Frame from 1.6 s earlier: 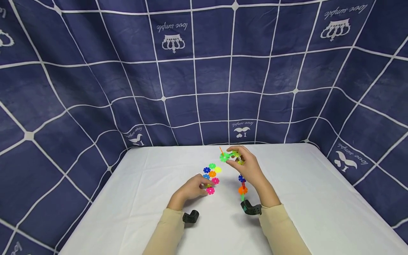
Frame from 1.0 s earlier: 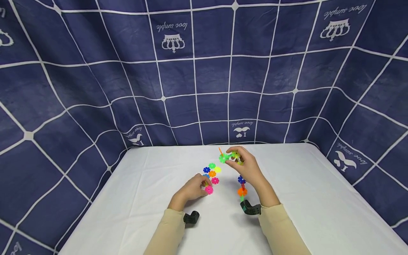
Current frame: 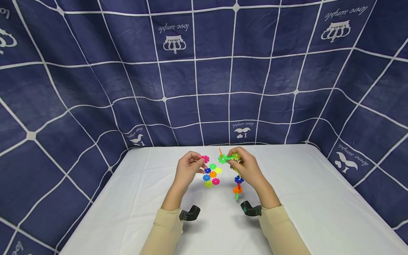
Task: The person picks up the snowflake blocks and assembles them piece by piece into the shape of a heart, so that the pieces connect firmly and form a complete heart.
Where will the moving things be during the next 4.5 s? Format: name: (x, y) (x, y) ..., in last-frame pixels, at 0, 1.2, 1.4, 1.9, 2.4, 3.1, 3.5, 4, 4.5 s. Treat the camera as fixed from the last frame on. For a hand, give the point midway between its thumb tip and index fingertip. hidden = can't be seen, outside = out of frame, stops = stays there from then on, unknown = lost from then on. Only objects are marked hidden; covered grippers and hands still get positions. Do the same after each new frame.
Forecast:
pink snowflake block: (205, 159) (209, 158) (210, 158) (212, 159) (212, 160) (213, 160) (214, 162) (215, 160) (217, 155)
left hand: (202, 161) (205, 159) (206, 159) (208, 161) (208, 160) (209, 160) (210, 163) (211, 160) (207, 162)
right hand: (226, 160) (215, 162) (215, 163) (217, 164) (216, 164) (215, 167) (214, 169) (215, 167) (217, 160)

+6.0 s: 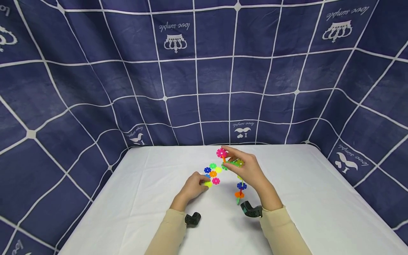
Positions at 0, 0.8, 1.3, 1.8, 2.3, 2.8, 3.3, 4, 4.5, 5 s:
yellow snowflake block: (208, 184) (208, 185) (209, 164) (209, 159) (210, 158) (210, 158) (211, 158) (213, 158) (215, 156) (218, 154)
left hand: (207, 187) (205, 187) (208, 165) (209, 159) (210, 158) (212, 159) (212, 159) (213, 159) (211, 162) (214, 177)

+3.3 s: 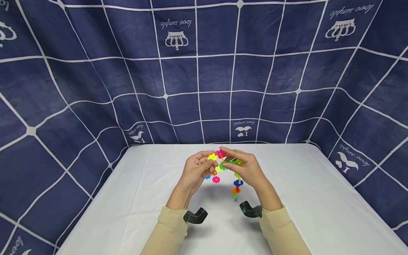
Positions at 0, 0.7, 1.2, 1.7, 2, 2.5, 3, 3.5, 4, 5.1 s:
pink snowflake block: (216, 179) (216, 179) (216, 179) (216, 179) (216, 179) (218, 183) (219, 188) (217, 187) (213, 177) (210, 158)
left hand: (213, 158) (214, 158) (212, 161) (215, 176) (215, 181) (215, 184) (217, 190) (216, 191) (211, 180) (209, 158)
right hand: (219, 159) (220, 159) (223, 156) stops

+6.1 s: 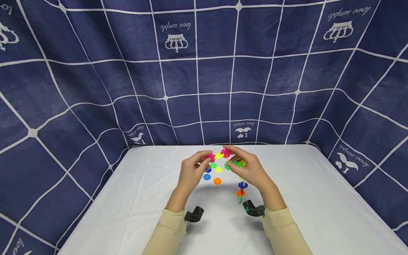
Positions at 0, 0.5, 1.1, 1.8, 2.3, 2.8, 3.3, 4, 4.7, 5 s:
multicolored snowflake block chain: (242, 165) (243, 166) (244, 167) (243, 168) (239, 173) (240, 173) (242, 173) stops
pink snowflake block: (226, 152) (228, 154) (231, 155) (231, 157) (234, 155) stops
yellow snowflake block: (219, 156) (221, 157) (224, 157) (223, 159) (226, 156) stops
pink snowflake block: (210, 157) (213, 157) (215, 158) (215, 159) (217, 156) stops
left hand: (210, 158) (213, 158) (215, 159) (216, 161) (215, 156) (215, 166) (217, 179) (217, 186) (216, 190) (215, 186)

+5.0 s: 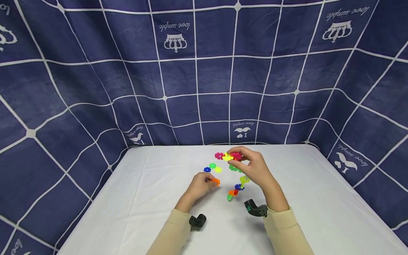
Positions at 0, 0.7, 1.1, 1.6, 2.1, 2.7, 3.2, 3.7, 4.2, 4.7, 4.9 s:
orange snowflake block: (216, 182) (209, 161) (208, 157) (209, 158) (210, 160) (211, 160) (212, 159) (213, 157) stops
left hand: (215, 186) (209, 161) (208, 157) (210, 158) (210, 161) (211, 161) (211, 159) (203, 161) (199, 167) (199, 174) (198, 176)

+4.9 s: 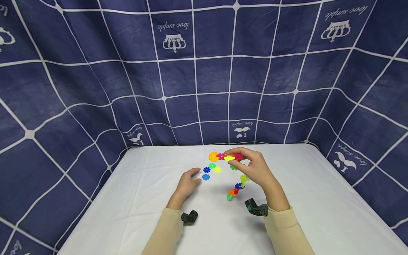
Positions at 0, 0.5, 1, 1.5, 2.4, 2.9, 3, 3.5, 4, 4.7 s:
white snowflake block: (198, 174) (198, 178) (197, 178) (198, 168) (204, 158) (204, 158) stops
left hand: (198, 176) (198, 180) (197, 181) (198, 172) (205, 160) (207, 160) stops

